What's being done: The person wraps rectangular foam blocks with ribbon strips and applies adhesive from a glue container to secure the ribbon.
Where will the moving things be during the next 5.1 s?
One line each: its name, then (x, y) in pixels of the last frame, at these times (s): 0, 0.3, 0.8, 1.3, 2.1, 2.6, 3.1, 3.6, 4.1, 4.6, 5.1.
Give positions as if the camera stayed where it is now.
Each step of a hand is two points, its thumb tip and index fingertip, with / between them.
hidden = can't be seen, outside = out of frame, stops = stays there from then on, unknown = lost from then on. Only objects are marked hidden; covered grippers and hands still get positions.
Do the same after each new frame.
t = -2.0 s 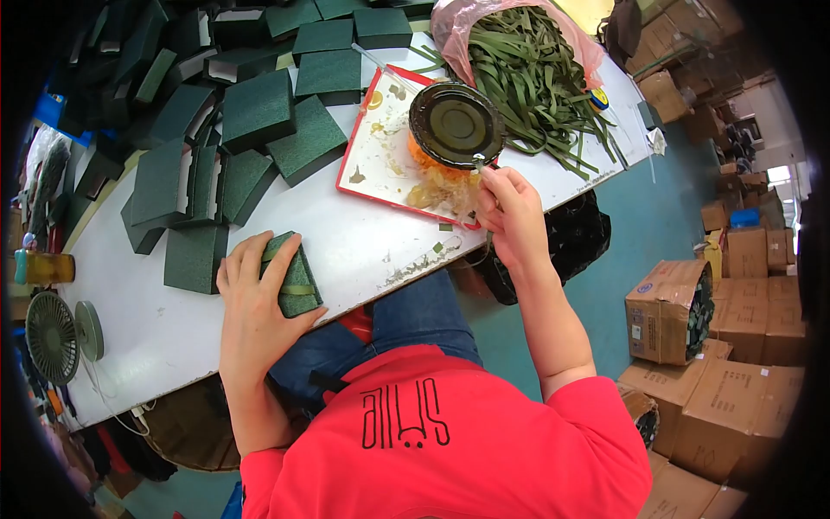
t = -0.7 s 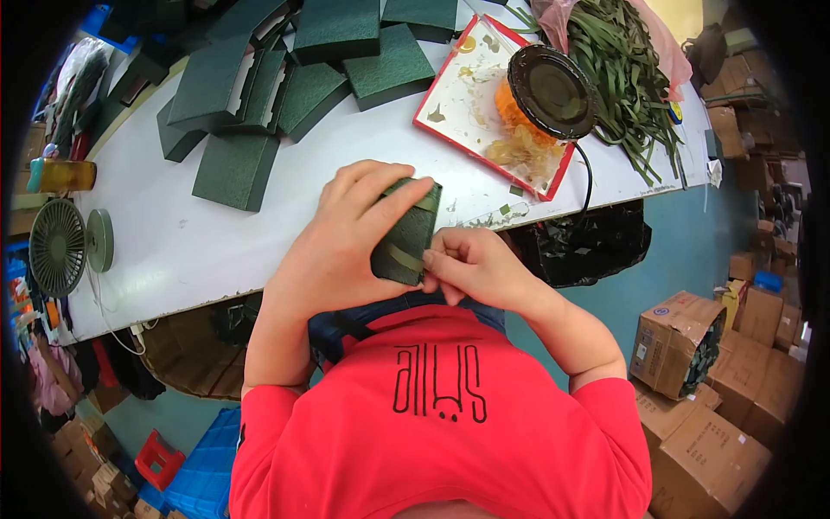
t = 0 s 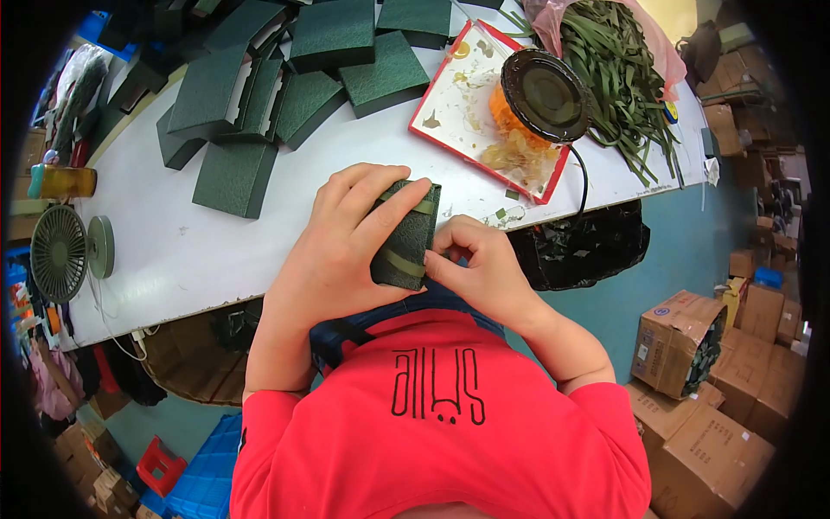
dark green textured box: (406, 235) (403, 229) (412, 230) (366, 233) (444, 237) (436, 233) (432, 248) (431, 258) (423, 247) (432, 257) (414, 239)
olive green ribbon strip: (432, 259) (438, 250) (458, 250) (482, 227) (513, 225) (514, 226) (490, 284) (474, 278) (468, 256) (475, 272) (475, 243)
left hand: (405, 274)/(424, 185) (406, 271)/(420, 179) (425, 277)/(420, 173) (374, 280)/(354, 179) (437, 290)/(455, 188) (430, 283)/(448, 184) (433, 301)/(452, 187) (423, 302)/(455, 207) (420, 296)/(438, 191) (420, 295)/(452, 208) (415, 283)/(427, 182)
right hand: (423, 259)/(437, 258) (451, 236)/(448, 235) (464, 247)/(434, 252) (575, 201)/(559, 185) (571, 143)/(554, 159) (571, 146)/(563, 164) (473, 224)/(473, 241) (456, 231)/(472, 248) (519, 186)/(504, 177) (461, 230)/(465, 234) (494, 215)/(494, 226)

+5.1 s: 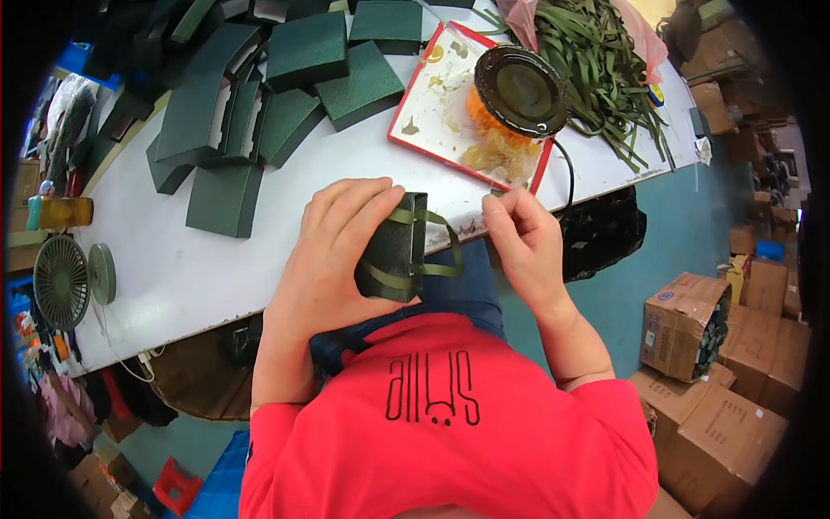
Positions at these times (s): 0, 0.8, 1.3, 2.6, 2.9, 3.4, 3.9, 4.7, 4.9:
dark green textured box: (393, 248) (392, 240) (401, 245) (396, 236) (396, 235) (332, 204) (306, 207) stops
olive green ribbon strip: (455, 247) (447, 231) (458, 226) (478, 219) (465, 220) (427, 174) stops
left hand: (402, 290)/(401, 191) (397, 280)/(402, 191) (404, 281)/(415, 199) (400, 272)/(413, 198) (399, 271)/(412, 197) (354, 241)/(340, 163) (428, 263)/(440, 250) (423, 259)/(428, 250) (423, 263)/(430, 254)
right hand: (476, 217)/(478, 228) (453, 244)/(460, 239) (438, 268)/(440, 267) (430, 260)/(435, 259) (432, 257)/(434, 256) (480, 222)/(472, 248) (451, 246)/(452, 262) (442, 261)/(444, 284) (460, 268)/(459, 298)

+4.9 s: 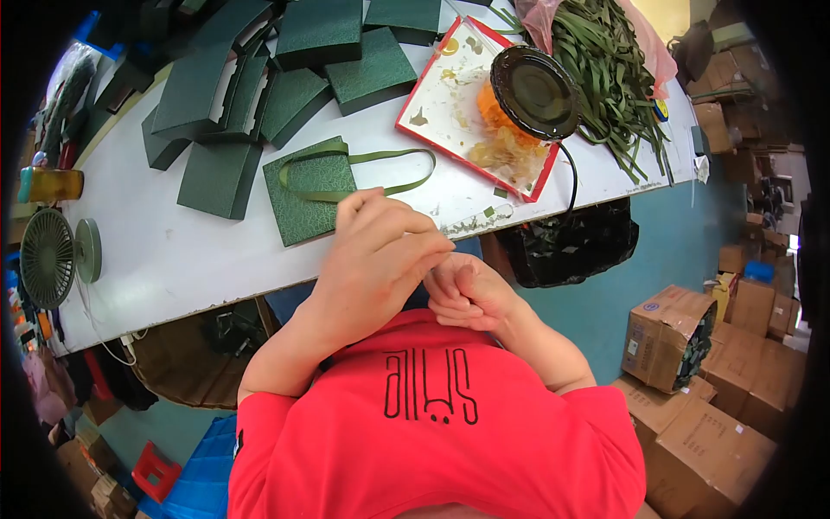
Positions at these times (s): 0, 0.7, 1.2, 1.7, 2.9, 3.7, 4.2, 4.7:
dark green textured box: (311, 191) (311, 191) (311, 191) (311, 191) (311, 191) (311, 191) (352, 224) (379, 232)
olive green ribbon strip: (432, 161) (432, 161) (432, 161) (432, 161) (432, 161) (432, 161) (408, 221) (422, 213)
left hand: (427, 257)/(436, 248) (431, 274)/(436, 266) (440, 277)/(444, 261) (438, 283)/(439, 278) (440, 287)/(440, 275) (379, 249)/(369, 215) (357, 269)/(350, 183) (372, 271)/(384, 200)
right hand: (465, 265)/(460, 295) (442, 270)/(436, 292) (446, 259)/(440, 279) (450, 261)/(445, 282) (449, 270)/(444, 284) (501, 222)/(484, 231) (454, 259)/(457, 248) (417, 254)/(428, 253)

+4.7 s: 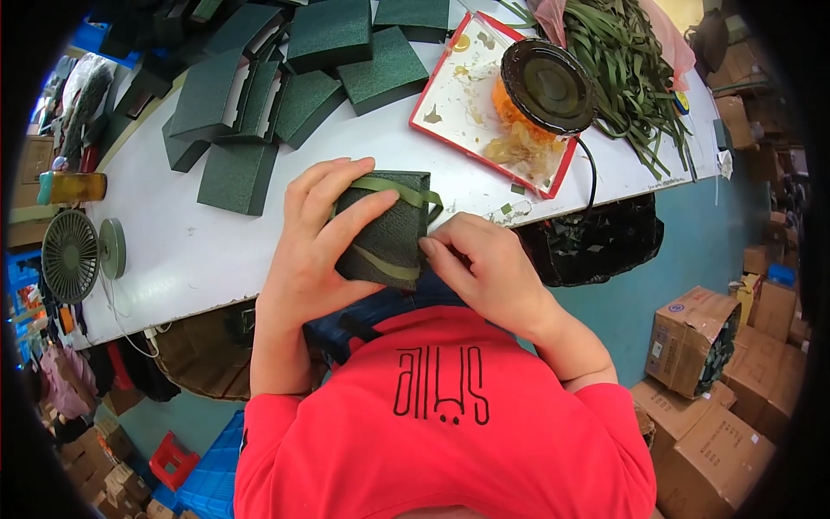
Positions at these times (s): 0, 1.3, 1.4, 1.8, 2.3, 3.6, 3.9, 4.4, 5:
dark green textured box: (385, 230) (388, 226) (388, 226) (371, 224) (173, 268) (175, 276) stops
dark green textured box: (237, 178) (237, 178) (237, 178) (237, 178) (237, 178) (266, 216) (295, 221) (359, 190) (359, 190)
olive green ribbon strip: (436, 210) (443, 187) (443, 187) (423, 200) (182, 195) (180, 224) stops
olive green ribbon strip: hidden hidden hidden hidden hidden (637, 130) (630, 195) (580, 178) (562, 171)
left hand: (385, 268)/(393, 198) (384, 262)/(395, 208) (378, 261)/(393, 208) (378, 264)/(371, 201) (188, 269)/(151, 253) (284, 253)/(245, 172) (320, 268)/(269, 178) (375, 227)/(342, 142) (374, 226)/(340, 143)
right hand: (429, 252)/(441, 250) (433, 252)/(439, 246) (434, 252)/(438, 245) (454, 242)/(457, 237) (605, 200)/(593, 198) (646, 136)/(651, 129) (623, 208)/(620, 198) (578, 190)/(578, 182) (577, 140)/(566, 150)

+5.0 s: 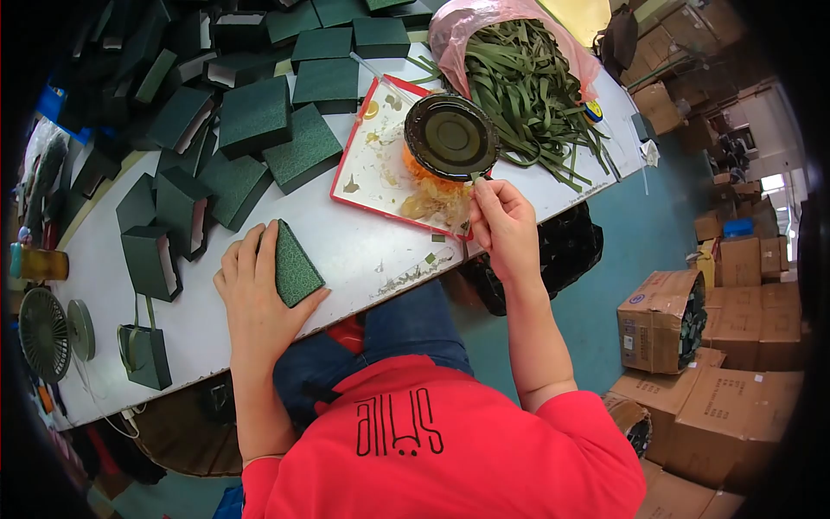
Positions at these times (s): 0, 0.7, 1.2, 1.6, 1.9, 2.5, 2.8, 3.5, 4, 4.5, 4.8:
dark green textured box: (294, 265) (293, 266) (330, 297) (334, 302) (339, 309) (331, 288) (320, 295) (322, 297) (363, 300) (358, 298) (348, 303)
olive green ribbon strip: (472, 214) (472, 221) (363, 318) (365, 323) (371, 325) (373, 305) (412, 283) (417, 268) (431, 262) (430, 263) (413, 311)
left hand: (313, 295)/(272, 225) (315, 296)/(274, 226) (350, 343)/(326, 238) (351, 349)/(329, 245) (349, 345)/(337, 253) (355, 326)/(319, 236) (347, 337)/(305, 243) (342, 340)/(311, 248) (372, 338)/(365, 254) (370, 338)/(360, 255) (366, 343)/(347, 246)
right hand: (481, 182)/(473, 194) (483, 186)/(477, 200) (365, 321)/(375, 328) (360, 328)/(381, 336) (360, 328)/(387, 339) (377, 344)/(359, 348) (467, 249)/(443, 238) (492, 208)/(480, 206) (479, 180)/(473, 194) (481, 178)/(477, 192) (442, 246)/(443, 254)

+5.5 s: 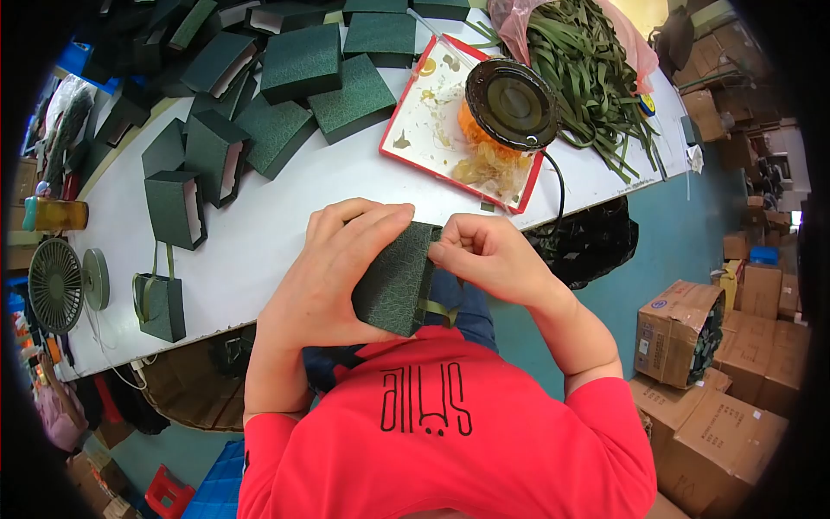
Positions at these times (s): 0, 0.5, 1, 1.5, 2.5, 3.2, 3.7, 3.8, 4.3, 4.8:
dark green textured box: (396, 279) (389, 270) (302, 237) (250, 224) (413, 314) (422, 317) (449, 345) (439, 340) (341, 238) (341, 238)
olive green ribbon strip: (450, 306) (455, 270) (357, 150) (373, 188) (420, 290) (427, 289) (384, 247) (376, 240) (347, 211) (348, 212)
olive green ribbon strip: hidden hidden hidden (590, 108) (580, 157) (427, 241) (467, 268) (494, 240) (538, 167) (532, 162)
left hand: (402, 323)/(411, 217) (397, 313)/(402, 214) (311, 244)/(290, 190) (255, 238)/(233, 268) (395, 393)/(437, 257) (378, 391)/(467, 263) (436, 402)/(479, 290) (432, 400)/(475, 285) (349, 277)/(326, 186) (349, 276)/(326, 187)
right hand: (431, 253)/(446, 266) (453, 228)/(436, 236) (588, 169)/(586, 164) (590, 115)/(594, 108) (574, 205)/(570, 203) (480, 318)/(470, 308) (471, 250)/(461, 249) (503, 226)/(494, 225) (545, 154)/(535, 161) (538, 150)/(537, 162)

